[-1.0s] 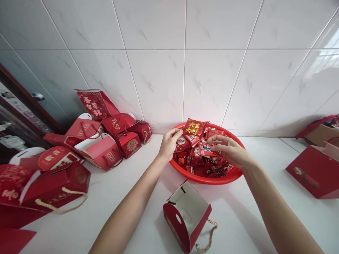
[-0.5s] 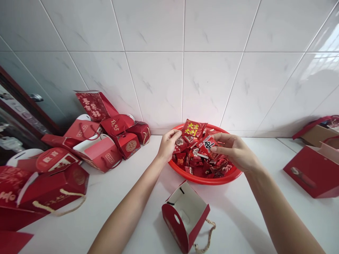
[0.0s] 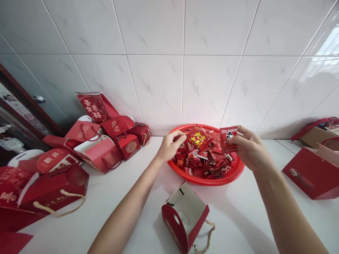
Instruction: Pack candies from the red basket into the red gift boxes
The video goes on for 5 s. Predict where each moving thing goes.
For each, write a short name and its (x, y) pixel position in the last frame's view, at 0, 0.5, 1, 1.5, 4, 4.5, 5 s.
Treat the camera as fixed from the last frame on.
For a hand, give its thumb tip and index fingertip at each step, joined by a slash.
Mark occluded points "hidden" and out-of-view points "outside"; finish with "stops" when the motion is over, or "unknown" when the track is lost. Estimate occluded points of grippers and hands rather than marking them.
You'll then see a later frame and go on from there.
red candy packet with yellow characters: (198, 138) (204, 152) (200, 170) (191, 176) (180, 240) (183, 241) hidden
red candy packet with black-and-white label: (229, 138) (229, 137) (220, 155) (213, 166) hidden hidden hidden
bunch of red-and-white candy packets: (183, 147) (190, 158) (181, 170) (169, 172) (140, 247) (140, 244) (142, 244)
open red gift box with rope handle: (185, 217) (185, 217) (185, 217) (185, 217) (186, 252) (186, 249) (190, 245)
left hand: (188, 136)/(186, 140) (192, 142)/(190, 148) (192, 150)/(185, 158) (191, 152)/(191, 154) outside/(176, 222) outside/(177, 220) outside/(179, 222)
right hand: (224, 138)/(226, 133) (221, 137)/(225, 138) (203, 161)/(200, 150) (198, 175)/(204, 164) (190, 239)/(180, 246) (192, 232)/(188, 246) (197, 226)/(201, 244)

